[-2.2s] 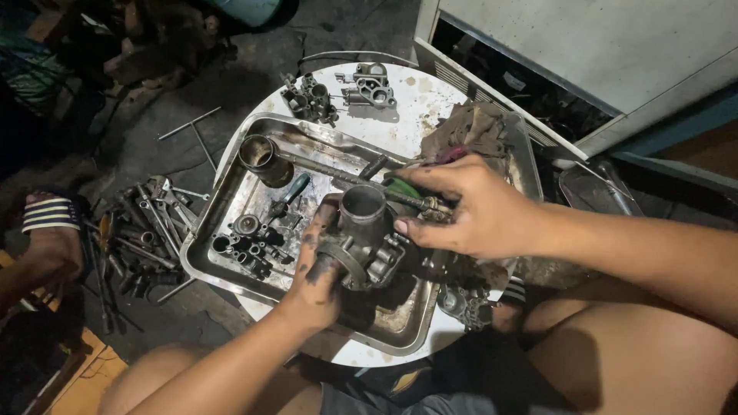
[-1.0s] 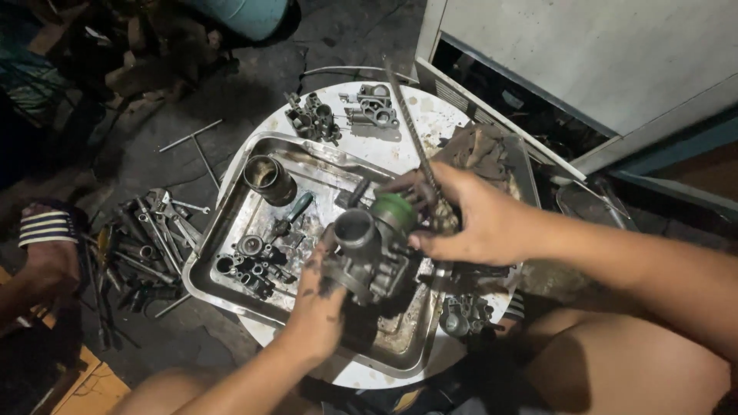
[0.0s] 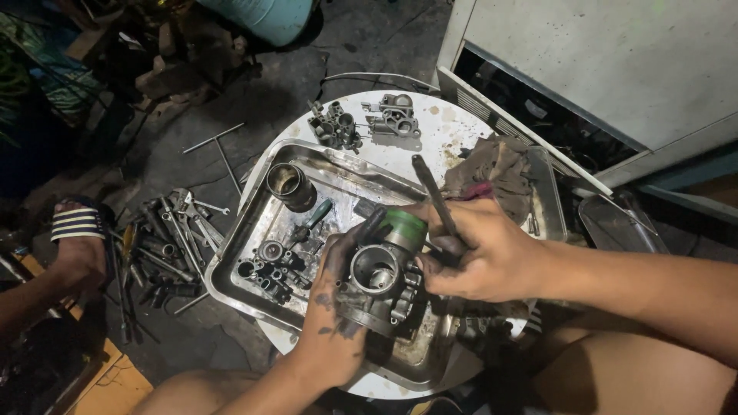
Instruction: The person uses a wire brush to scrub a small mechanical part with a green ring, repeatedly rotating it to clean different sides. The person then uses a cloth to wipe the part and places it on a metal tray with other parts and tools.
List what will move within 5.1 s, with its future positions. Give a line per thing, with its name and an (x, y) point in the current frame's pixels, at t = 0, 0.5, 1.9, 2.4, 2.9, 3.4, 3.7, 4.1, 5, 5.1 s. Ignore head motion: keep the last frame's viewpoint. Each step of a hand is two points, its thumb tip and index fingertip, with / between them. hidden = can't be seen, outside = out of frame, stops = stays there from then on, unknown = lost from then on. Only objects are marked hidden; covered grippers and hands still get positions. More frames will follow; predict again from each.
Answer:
metal carburetor with green ring: (382, 274) (380, 281) (372, 312) (374, 320) (373, 318) (369, 313) (362, 312) (357, 308) (360, 311) (359, 313)
long screwdriver: (441, 210) (437, 197) (487, 269) (480, 276) (481, 271) (484, 287) (468, 286) (456, 266) (474, 248) (477, 248)
left hand: (374, 283)/(381, 236) (379, 284)/(389, 242) (361, 339)/(357, 281) (362, 372)/(354, 299) (363, 350)/(362, 285) (342, 321)/(359, 279) (330, 317)/(349, 273) (347, 350)/(343, 271) (359, 349)/(339, 270) (359, 351)/(339, 268)
right hand: (418, 275)/(401, 230) (419, 287)/(393, 225) (516, 281)/(490, 257) (509, 287)/(486, 265) (501, 279)/(483, 263) (512, 298)/(491, 294) (487, 287)/(487, 313) (497, 286)/(462, 259) (518, 261)/(496, 206) (508, 251)/(495, 224)

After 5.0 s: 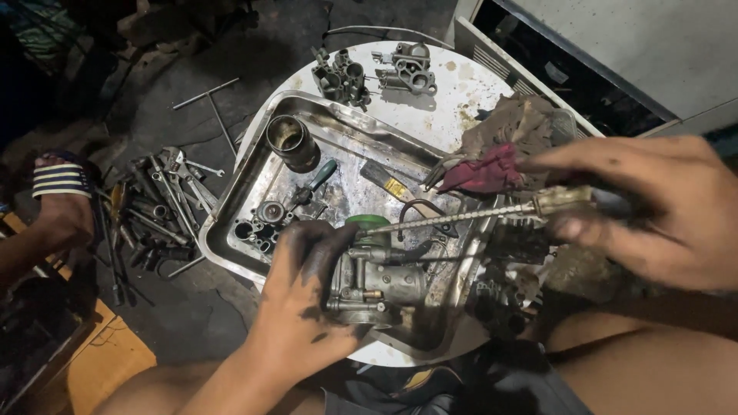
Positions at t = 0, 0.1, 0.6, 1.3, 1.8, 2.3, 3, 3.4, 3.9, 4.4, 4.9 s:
metal carburetor with green ring: (374, 278) (373, 280) (383, 295) (392, 295) (392, 294) (377, 263) (389, 228) (392, 229) (395, 229) (375, 220) (381, 222)
long screwdriver: (507, 211) (507, 212) (529, 221) (536, 212) (542, 217) (566, 66) (476, 132) (473, 138) (468, 140) (487, 140) (476, 148)
left hand: (372, 318)/(351, 232) (372, 321)/(351, 230) (378, 335)/(369, 246) (398, 335)/(379, 244) (393, 336)/(377, 241) (370, 288)/(373, 221) (380, 246)/(370, 194) (391, 247)/(375, 195) (393, 252)/(368, 204) (352, 227)/(378, 203) (357, 230)/(389, 212)
right hand: (561, 225)/(538, 163) (546, 215)/(531, 185) (591, 259)/(558, 168) (605, 241)/(575, 135) (589, 241)/(579, 214) (557, 116)/(552, 102) (439, 234)/(435, 201) (441, 234)/(432, 202) (443, 237)/(447, 224) (437, 241)/(427, 176) (433, 241)/(431, 175)

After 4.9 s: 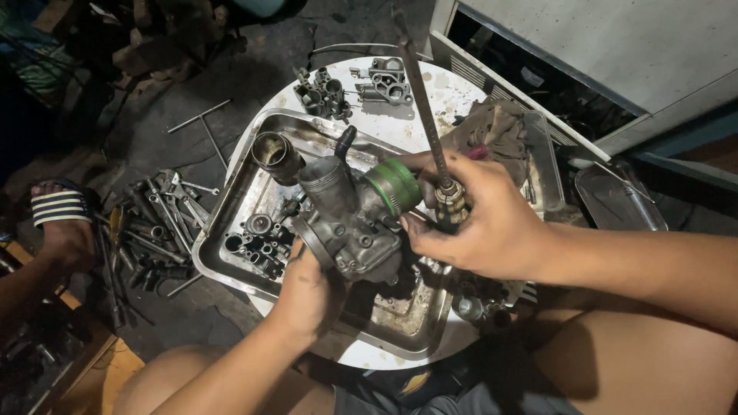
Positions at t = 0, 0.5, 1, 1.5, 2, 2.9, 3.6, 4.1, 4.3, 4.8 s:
metal carburetor with green ring: (355, 220) (360, 221) (351, 225) (355, 230) (364, 227) (379, 249) (389, 256) (392, 256) (390, 252) (363, 225)
long screwdriver: (436, 148) (421, 159) (431, 162) (410, 184) (414, 167) (464, 112) (408, 149) (393, 167) (417, 160) (473, 129)
left hand: (334, 229)/(365, 212) (335, 233)/(364, 215) (336, 236)/(364, 229) (346, 241)/(375, 243) (357, 246)/(391, 235) (379, 284)/(364, 208) (369, 255)/(371, 239) (376, 254)/(378, 235) (378, 276)/(362, 222) (349, 235)/(342, 202)
right hand: (404, 235)/(397, 175) (410, 232)/(404, 198) (405, 240)/(422, 207) (409, 250)/(420, 200) (412, 253)/(420, 195) (442, 200)/(434, 176) (422, 267)/(400, 211) (415, 264)/(414, 179) (416, 246)/(402, 215) (418, 234)/(441, 197)

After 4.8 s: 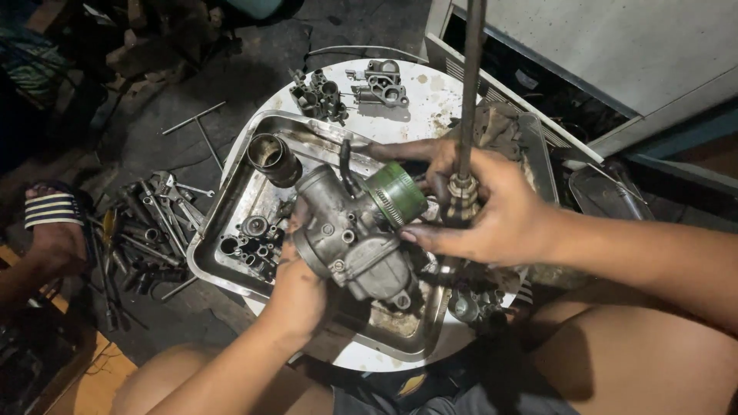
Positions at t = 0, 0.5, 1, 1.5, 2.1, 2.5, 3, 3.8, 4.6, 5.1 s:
metal carburetor with green ring: (357, 228) (359, 225) (358, 222) (360, 246) (359, 253) (364, 263) (368, 252) stops
long screwdriver: (466, 133) (440, 153) (449, 114) (453, 195) (454, 197) (444, 213) (443, 205) (445, 210) (448, 213) (444, 218)
left hand: (343, 238)/(337, 204) (337, 258)/(332, 208) (355, 250)/(358, 255) (332, 249)/(345, 224) (319, 284)/(351, 244) (359, 294)/(366, 243) (384, 291)/(359, 213) (356, 288)/(354, 249) (353, 287)/(360, 248) (363, 291)/(362, 237)
right hand: (412, 237)/(434, 200) (410, 228)/(412, 178) (428, 182)/(410, 141) (464, 209)/(451, 178) (469, 209)/(459, 190) (459, 222)/(448, 207) (468, 218)/(450, 202) (460, 209)/(451, 200) (487, 218)/(469, 199) (480, 245)/(457, 201)

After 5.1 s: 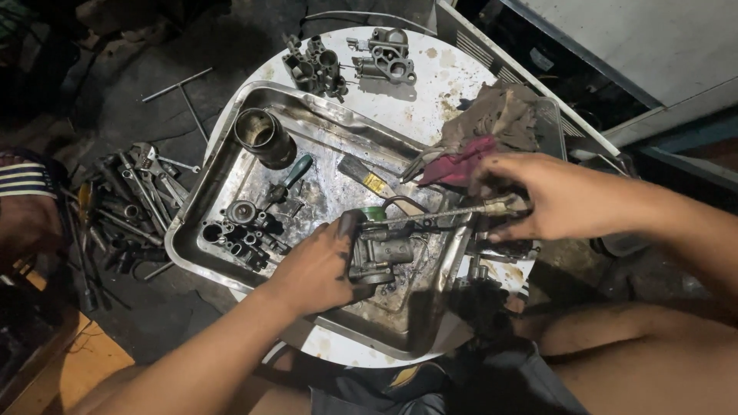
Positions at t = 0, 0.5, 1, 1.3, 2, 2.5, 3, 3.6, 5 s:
long screwdriver: (455, 213) (457, 220) (467, 196) (432, 180) (383, 174) (394, 173) (471, 212) (454, 222) (451, 225)
left hand: (361, 288)/(363, 229) (359, 288)/(373, 245) (390, 271)/(365, 233) (358, 267)/(346, 240) (367, 265)/(355, 242) (388, 265)/(381, 226) (371, 249)/(378, 238) (368, 243)/(370, 228) (389, 288)/(388, 223)
right hand: (494, 245)/(470, 195) (477, 235)/(461, 220) (487, 214)/(480, 200) (443, 214)/(446, 201) (399, 227)/(398, 196) (406, 216)/(407, 189) (489, 217)/(473, 210) (478, 224)/(462, 214) (489, 246)/(469, 215)

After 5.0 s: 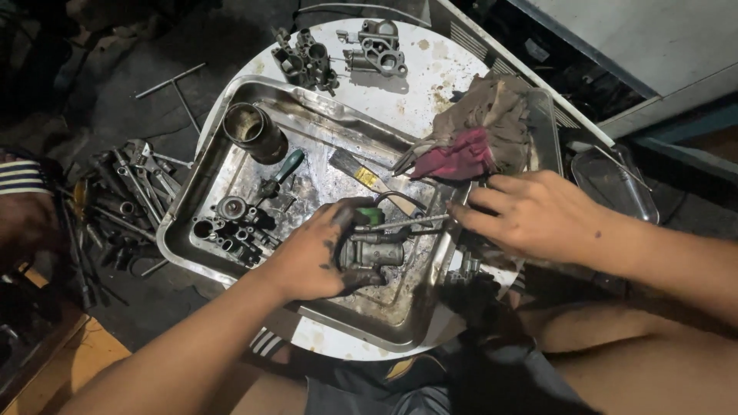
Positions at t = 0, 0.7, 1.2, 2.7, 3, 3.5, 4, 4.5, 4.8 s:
long screwdriver: (441, 218) (443, 222) (447, 217) (453, 229) (450, 221) (444, 224) stops
left hand: (379, 282)/(377, 218) (377, 276)/(367, 228) (377, 271)/(374, 222) (376, 272)/(357, 240) (369, 270)/(348, 240) (374, 272)/(355, 239) (373, 274)/(352, 244) (374, 270)/(359, 238) (372, 270)/(355, 236)
right hand: (478, 238)/(457, 208) (480, 228)/(468, 223) (487, 212)/(475, 211) (486, 260)/(473, 234) (495, 244)/(462, 211) (472, 235)/(467, 234) (493, 250)/(471, 227) (468, 251)/(463, 248) (480, 254)/(457, 217)

